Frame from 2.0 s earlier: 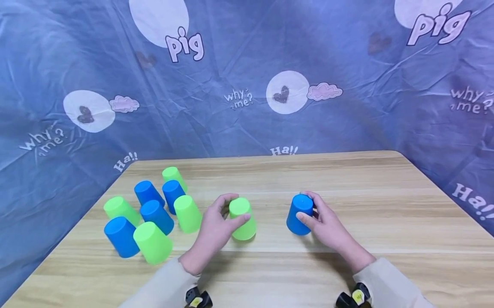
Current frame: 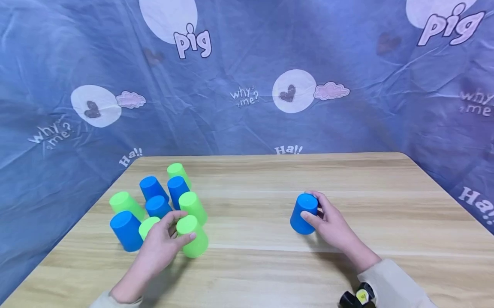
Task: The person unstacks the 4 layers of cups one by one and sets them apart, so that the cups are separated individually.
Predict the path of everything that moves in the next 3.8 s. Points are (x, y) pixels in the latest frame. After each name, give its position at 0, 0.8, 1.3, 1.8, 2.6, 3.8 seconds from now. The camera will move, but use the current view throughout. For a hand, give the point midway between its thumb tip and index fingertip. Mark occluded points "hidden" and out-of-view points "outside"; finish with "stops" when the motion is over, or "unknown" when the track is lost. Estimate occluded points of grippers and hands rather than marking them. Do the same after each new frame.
blue plastic cup: (304, 214) (296, 209) (276, 202) (256, 194) (219, 179) (204, 187)
right hand: (311, 202) (302, 196) (282, 190) (260, 182) (220, 168) (203, 176)

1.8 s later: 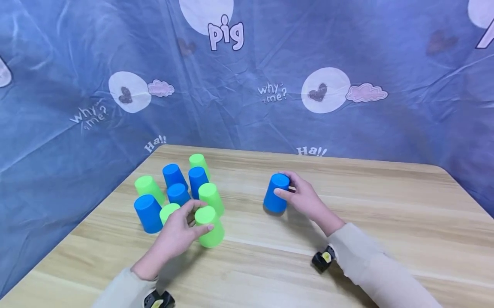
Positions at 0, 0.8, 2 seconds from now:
blue plastic cup: (277, 193) (240, 175) (225, 181)
right hand: (282, 181) (242, 163) (225, 169)

